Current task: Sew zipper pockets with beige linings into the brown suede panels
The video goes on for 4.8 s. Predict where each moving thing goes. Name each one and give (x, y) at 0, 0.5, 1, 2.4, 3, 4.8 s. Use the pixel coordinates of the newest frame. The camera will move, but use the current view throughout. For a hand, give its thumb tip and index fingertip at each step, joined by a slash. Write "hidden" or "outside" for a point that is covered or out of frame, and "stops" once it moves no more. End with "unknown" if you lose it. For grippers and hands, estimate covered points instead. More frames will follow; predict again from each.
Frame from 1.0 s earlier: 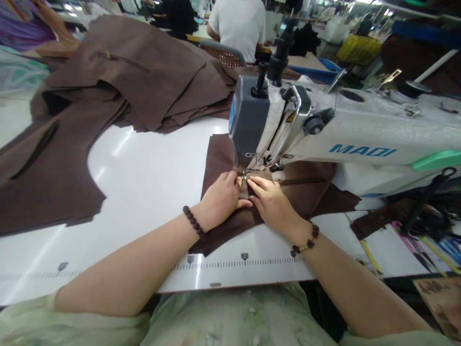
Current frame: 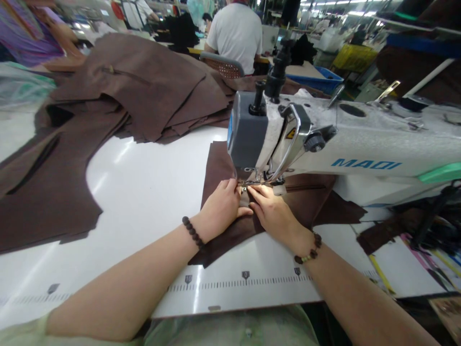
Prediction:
brown suede panel with zipper pocket: (285, 202) (286, 203) (270, 260) (267, 260) (267, 260) (311, 342)
left hand: (253, 210)/(237, 195) (246, 208)/(238, 190) (244, 216)/(246, 203) (242, 220)/(248, 207) (241, 218)/(250, 207) (255, 328)/(269, 303)
right hand: (254, 201)/(247, 188) (265, 207)/(265, 191) (261, 218)/(248, 203) (255, 206)/(249, 194) (254, 206)/(248, 195) unknown

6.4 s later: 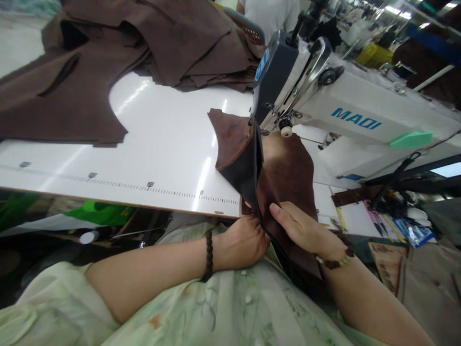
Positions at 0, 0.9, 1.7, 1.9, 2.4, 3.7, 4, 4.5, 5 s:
brown suede panel with zipper pocket: (272, 190) (248, 202) (249, 197) (250, 194) (251, 194) (254, 188) (253, 183) (251, 177) (252, 175)
left hand: (266, 240)/(269, 236) (237, 199)/(244, 184) (242, 202)/(252, 180) (241, 206)/(250, 175) (244, 207)/(250, 177) (246, 198)/(251, 170) (247, 190)/(252, 164) (248, 178)/(252, 156) (247, 191)/(249, 168)
right hand: (270, 207)/(273, 223) (252, 242)/(241, 228) (255, 174)/(252, 162) (256, 175)/(253, 163) (257, 173)/(253, 162) (258, 166)/(254, 155) (256, 160)/(253, 151) (255, 151)/(253, 143) (259, 171)/(255, 156)

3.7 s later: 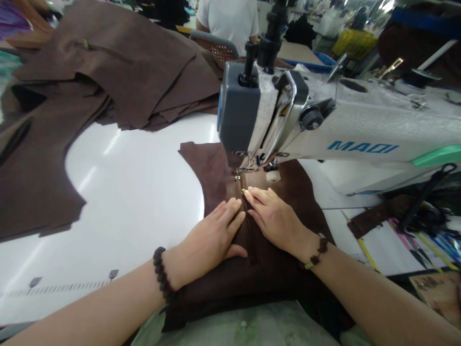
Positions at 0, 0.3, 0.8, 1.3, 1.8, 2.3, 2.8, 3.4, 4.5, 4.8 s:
brown suede panel with zipper pocket: (251, 240) (248, 233) (245, 224) (246, 224) (248, 222) (246, 219) (244, 207) (244, 203) (242, 181) (243, 180)
left hand: (244, 254)/(244, 214) (243, 244)/(244, 206) (242, 226)/(243, 194) (243, 252)/(241, 216) (241, 254)/(244, 223) (242, 245)/(243, 215) (241, 231)/(243, 204) (241, 248)/(244, 218) (239, 211)/(244, 193) (241, 212)/(242, 190)
right hand: (251, 209)/(244, 194) (248, 201)/(243, 187) (245, 188)/(241, 176) (254, 215)/(246, 194) (252, 215)/(246, 193) (250, 208)/(246, 188) (248, 195)/(245, 177) (251, 207)/(245, 188) (246, 185)/(244, 185) (246, 185)/(247, 186)

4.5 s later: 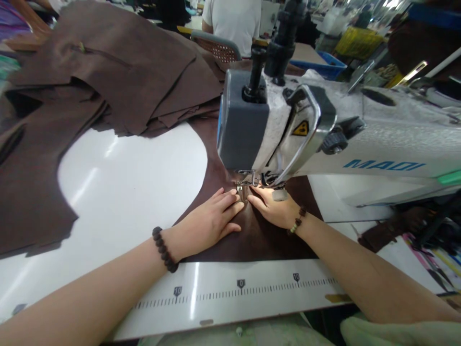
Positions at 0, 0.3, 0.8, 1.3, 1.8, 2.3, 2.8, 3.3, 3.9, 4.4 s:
brown suede panel with zipper pocket: (245, 192) (245, 190) (246, 190) (245, 187) (244, 186) (244, 186) (242, 183) (245, 183) (271, 216) (274, 220)
left hand: (242, 226)/(247, 205) (243, 227)/(244, 201) (245, 230)/(246, 201) (245, 226)/(245, 196) (242, 224)/(245, 200) (243, 223)/(245, 197) (243, 217)/(244, 195) (242, 215)/(245, 194) (236, 218)/(235, 203) (245, 221)/(236, 200)
right hand: (249, 196)/(247, 195) (249, 196)/(250, 195) (252, 200)/(247, 191) (256, 202)/(244, 191) (258, 203)/(243, 194) (257, 201)/(243, 194) (255, 198)/(243, 192) (254, 195)/(255, 193) (256, 231)/(257, 211) (250, 216)/(247, 195)

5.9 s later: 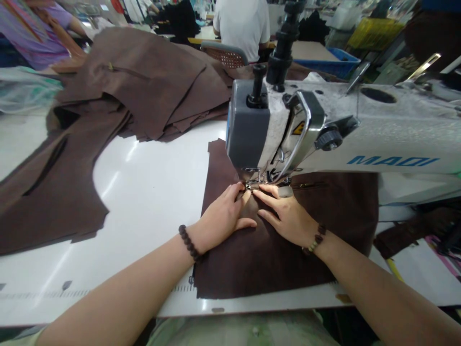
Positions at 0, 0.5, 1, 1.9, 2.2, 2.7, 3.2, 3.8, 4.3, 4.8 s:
brown suede panel with zipper pocket: (285, 221) (284, 220) (282, 220) (282, 215) (283, 212) (277, 217) (287, 289) (268, 281) (236, 288) outside
left hand: (255, 225)/(252, 195) (256, 225)/(254, 194) (255, 225)/(256, 194) (255, 219)/(254, 192) (256, 217)/(253, 191) (251, 229)/(253, 202) (249, 292)/(242, 241) (241, 294)/(243, 246) (184, 279)/(203, 249) (271, 286)/(266, 269)
right hand: (261, 209)/(253, 193) (261, 209)/(253, 192) (261, 208)/(253, 191) (259, 202)/(253, 186) (259, 201)/(253, 185) (259, 213)/(253, 194) (260, 283)/(252, 248) (314, 257)/(302, 233) (327, 233)/(334, 205) outside

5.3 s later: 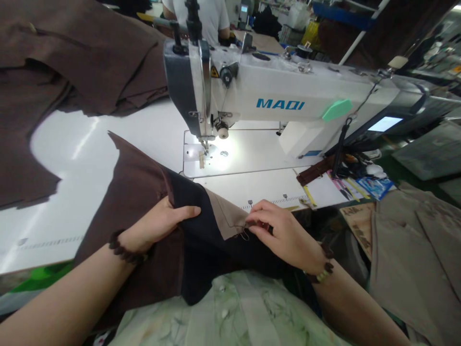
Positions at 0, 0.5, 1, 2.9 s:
brown suede panel with zipper pocket: (189, 231) (186, 233) (183, 230) (179, 221)
left hand: (201, 210)/(200, 204) (202, 210)/(201, 207) (203, 212)/(202, 209) (206, 220)/(202, 219)
right hand: (253, 227)/(246, 229) (242, 231)/(241, 236) (242, 229)/(239, 235) (241, 228)/(239, 228)

